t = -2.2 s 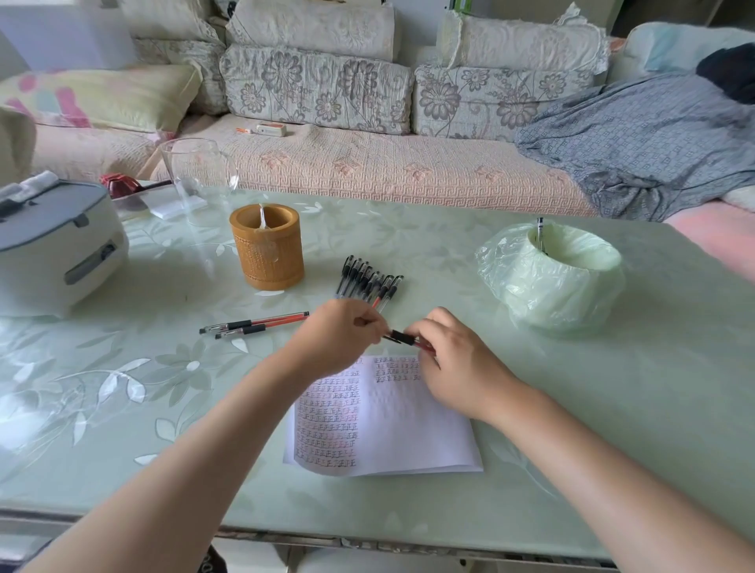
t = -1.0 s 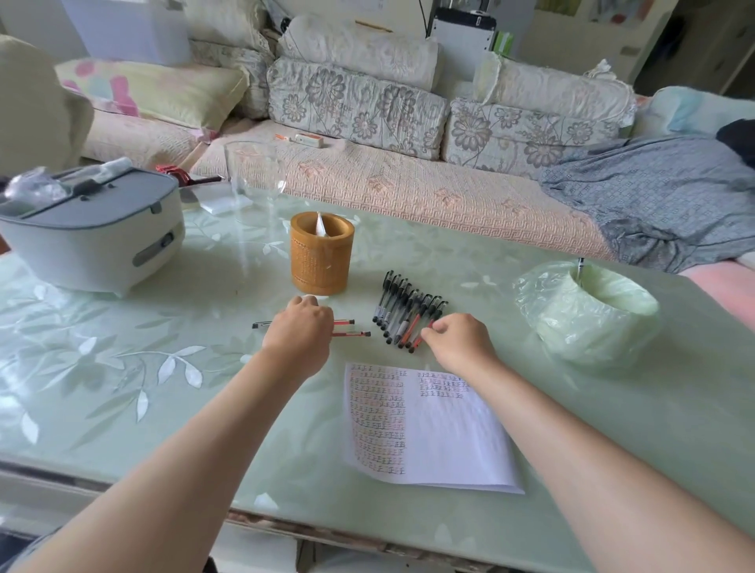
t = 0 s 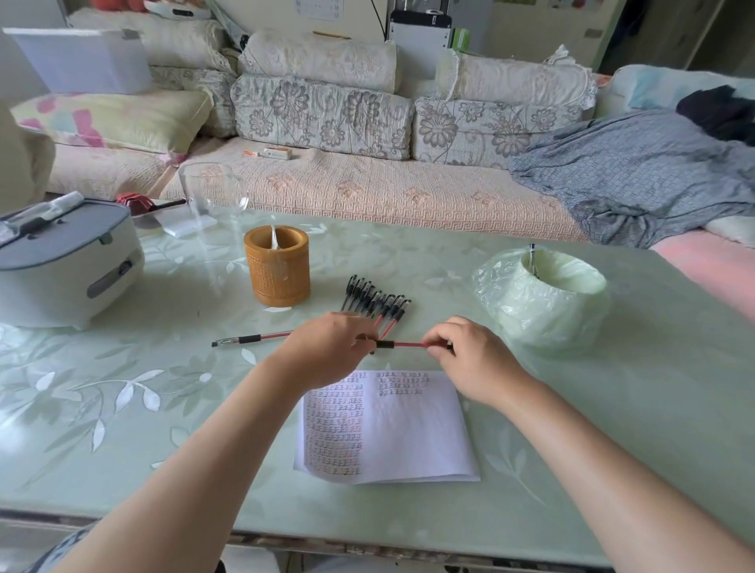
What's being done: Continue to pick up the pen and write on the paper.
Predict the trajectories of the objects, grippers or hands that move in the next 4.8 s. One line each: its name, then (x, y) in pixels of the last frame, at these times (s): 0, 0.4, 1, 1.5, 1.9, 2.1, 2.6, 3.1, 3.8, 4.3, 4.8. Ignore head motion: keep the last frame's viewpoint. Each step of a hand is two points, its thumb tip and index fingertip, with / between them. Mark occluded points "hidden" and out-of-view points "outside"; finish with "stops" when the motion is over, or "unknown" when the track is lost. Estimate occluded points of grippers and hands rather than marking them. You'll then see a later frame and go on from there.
red gel pen with black grip and barcode label: (401, 345) (437, 358) (456, 367) (464, 365) (458, 367) (451, 370) (472, 373) stops
left hand: (374, 337)/(377, 343) (412, 356)/(413, 350) (408, 365)/(414, 365) (406, 361)/(411, 361) (390, 359)/(394, 361) (384, 365)/(391, 362) (410, 377)/(393, 365) (419, 376)/(392, 362) stops
right hand: (429, 347)/(421, 346) (423, 359)/(412, 355) (417, 367)/(421, 372) (412, 358)/(421, 363) (448, 356)/(438, 352) (445, 360)/(419, 348) (441, 381)/(437, 375) (437, 386)/(447, 386) stops

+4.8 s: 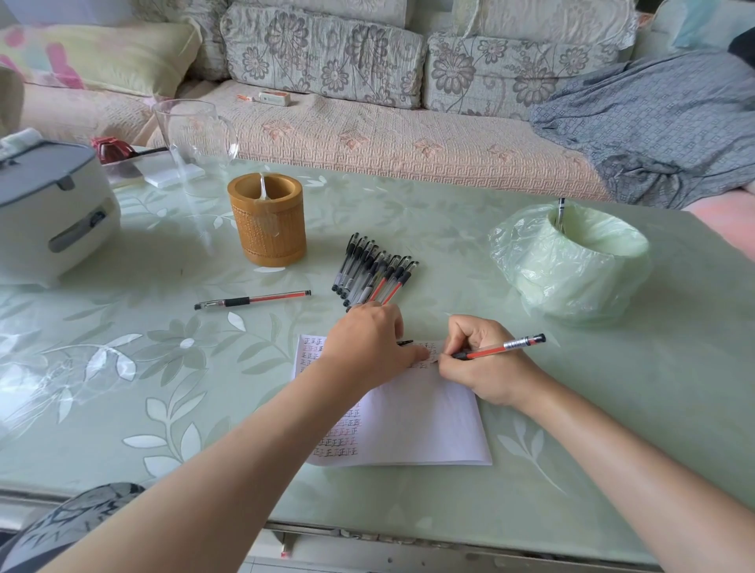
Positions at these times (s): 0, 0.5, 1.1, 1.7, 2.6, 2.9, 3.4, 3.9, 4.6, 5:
red gel pen with black grip and barcode label: (491, 350) (487, 353) (487, 333) (459, 324) (465, 327) (465, 331) (443, 323) (431, 297) (401, 296) (404, 293)
red gel pen with black grip: (254, 299) (254, 299) (254, 299) (254, 299) (254, 299) (254, 299) (254, 299) (254, 299) (270, 305) (337, 296)
left hand: (428, 348)/(395, 332) (427, 347)/(396, 331) (403, 346)/(391, 329) (385, 323)/(389, 315) (432, 336)/(422, 342) (433, 343)/(419, 360) (410, 312)/(402, 333) (320, 279)/(322, 264) (301, 292)/(307, 293) (363, 288)/(365, 288)
right hand: (442, 363)/(457, 359) (442, 367)/(456, 361) (442, 340)/(436, 335) (441, 319)/(436, 298) (404, 355)/(460, 342) (402, 361)/(457, 350) (413, 331)/(425, 324) (434, 305)/(436, 315) (417, 300)/(411, 311) (387, 285)/(377, 288)

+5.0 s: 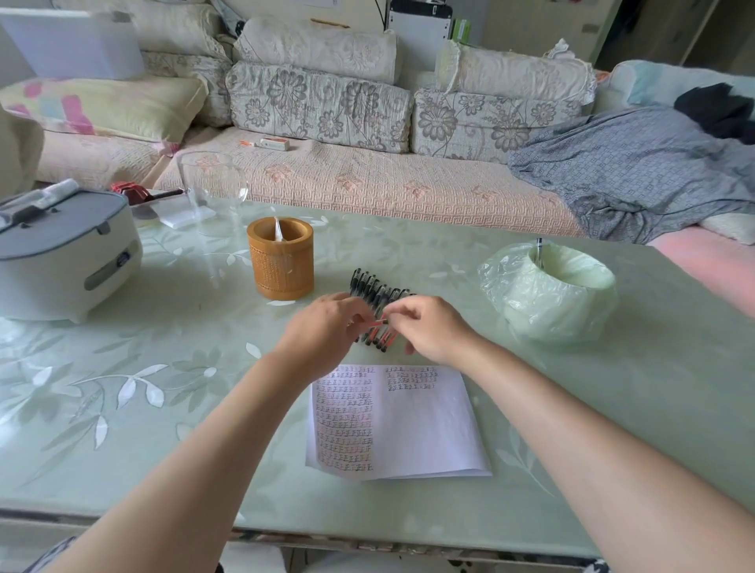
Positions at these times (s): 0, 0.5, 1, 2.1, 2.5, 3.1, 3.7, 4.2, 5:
red gel pen with black grip: (348, 326) (410, 328) (445, 349) (468, 357) (466, 354) (491, 356) (488, 368) stops
left hand: (371, 319)/(373, 318) (387, 335)/(386, 334) (423, 350)/(420, 340) (414, 355)/(412, 358) (399, 369)/(400, 366) (423, 373)/(408, 361) (431, 371)/(406, 359) stops
right hand: (392, 316)/(383, 318) (447, 322)/(437, 327) (435, 345)/(425, 348) (416, 355)/(422, 355) (455, 354)/(445, 349) (454, 360)/(447, 360) (445, 381)/(456, 379) (446, 385)/(460, 382) (448, 387)/(458, 383)

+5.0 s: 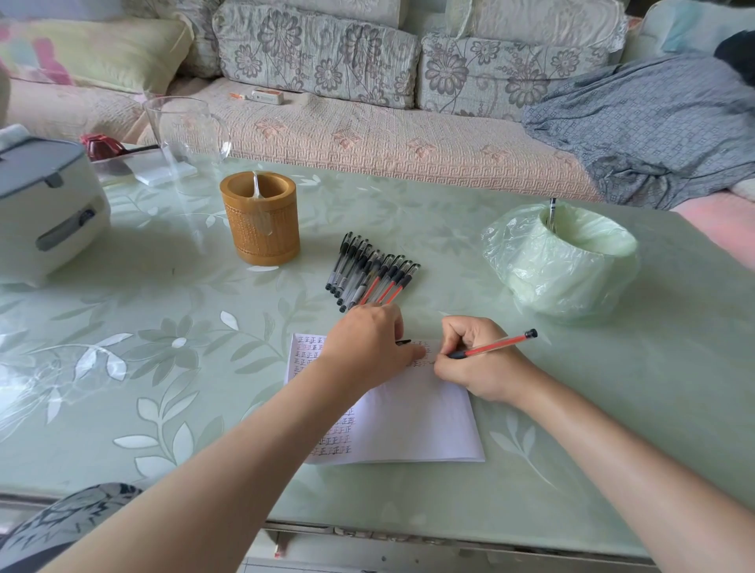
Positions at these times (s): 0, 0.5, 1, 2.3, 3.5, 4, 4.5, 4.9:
red gel pen with black grip: (485, 347) (486, 349) (491, 333) (441, 323) (383, 294) (305, 268) (334, 282) (313, 279)
bunch of red gel pens: hidden hidden hidden hidden hidden (381, 293) (419, 281) (393, 267)
left hand: (424, 346)/(396, 332) (422, 344)/(396, 332) (417, 341)/(397, 333) (386, 313)/(391, 320) (377, 270)/(377, 285) (312, 262)/(318, 270) (333, 279)/(337, 291) (315, 265)/(323, 270)
right hand: (441, 363)/(452, 359) (438, 363)/(450, 362) (439, 341)/(448, 340) (418, 325)/(406, 317) (376, 316)/(390, 318) (383, 294)/(374, 291) (431, 306)/(432, 289) (385, 273)/(390, 284)

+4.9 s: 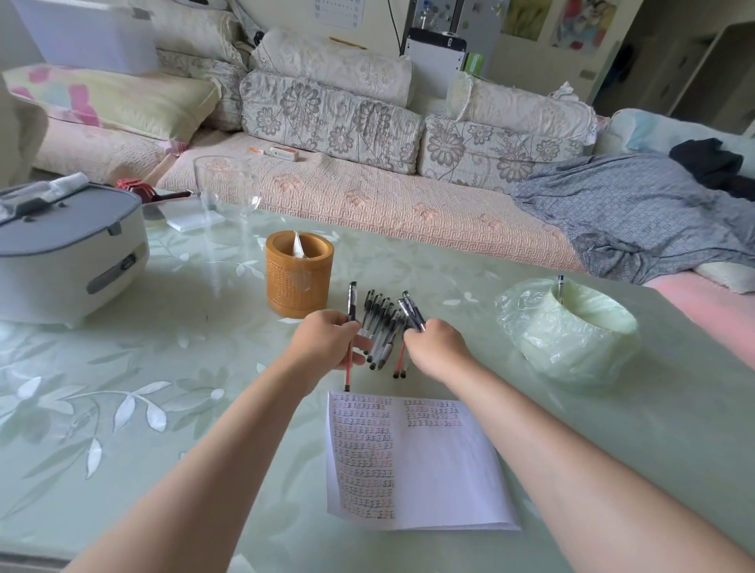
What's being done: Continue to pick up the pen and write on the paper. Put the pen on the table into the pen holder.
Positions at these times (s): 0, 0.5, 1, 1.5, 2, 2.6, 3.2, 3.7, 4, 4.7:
red gel pen with black grip: (350, 337) (348, 337) (355, 315) hidden hidden hidden hidden hidden hidden hidden
bunch of red gel pens: (421, 328) (410, 336) (369, 316) (326, 315) (325, 326) (325, 330) (346, 279) (303, 197) (288, 220) (289, 238)
left hand: (353, 324)/(360, 328) (353, 324)/(356, 330) (360, 305)/(361, 309) (321, 299)/(293, 250) (337, 290)/(338, 254) (330, 288)/(336, 291) (283, 263)/(259, 237) (296, 283)/(274, 238) (297, 278)/(269, 237) (294, 276)/(275, 242)
right hand: (414, 334)/(417, 344) (400, 355)/(417, 358) (366, 316)/(357, 329) (330, 336)/(317, 331) (322, 338)/(311, 331) (316, 329)/(309, 323) (340, 273)/(332, 260) (301, 187)/(295, 179) (281, 219)/(289, 221) (294, 244)/(308, 219)

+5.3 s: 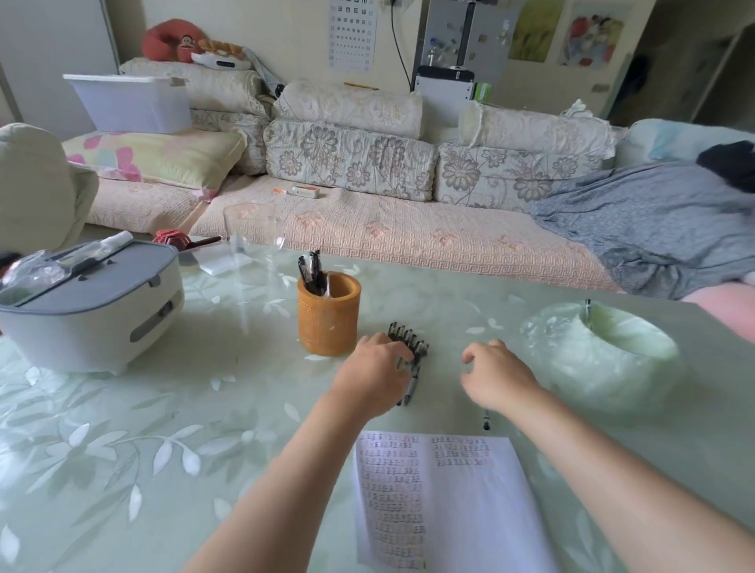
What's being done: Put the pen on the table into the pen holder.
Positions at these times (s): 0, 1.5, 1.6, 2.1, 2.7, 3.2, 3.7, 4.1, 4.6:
bunch of black gel pens: (413, 360) (451, 343) (447, 341) (433, 352) (425, 355) (383, 251) (341, 264) (333, 278) (333, 282)
left hand: (406, 365)/(412, 355) (409, 350)/(405, 327) (414, 325)/(406, 302) (416, 321)/(429, 307) (422, 324)/(429, 316) (325, 297)/(299, 276) (327, 310)/(301, 279) (327, 311)/(302, 280) (354, 326)/(360, 314)
right hand: (468, 373)/(464, 362) (455, 360)/(449, 348) (446, 352)/(431, 340) (411, 365)/(405, 355) (419, 358)/(409, 353) (387, 251)/(380, 243) (339, 267)/(343, 272) (335, 285)/(349, 278) (371, 364)/(404, 342)

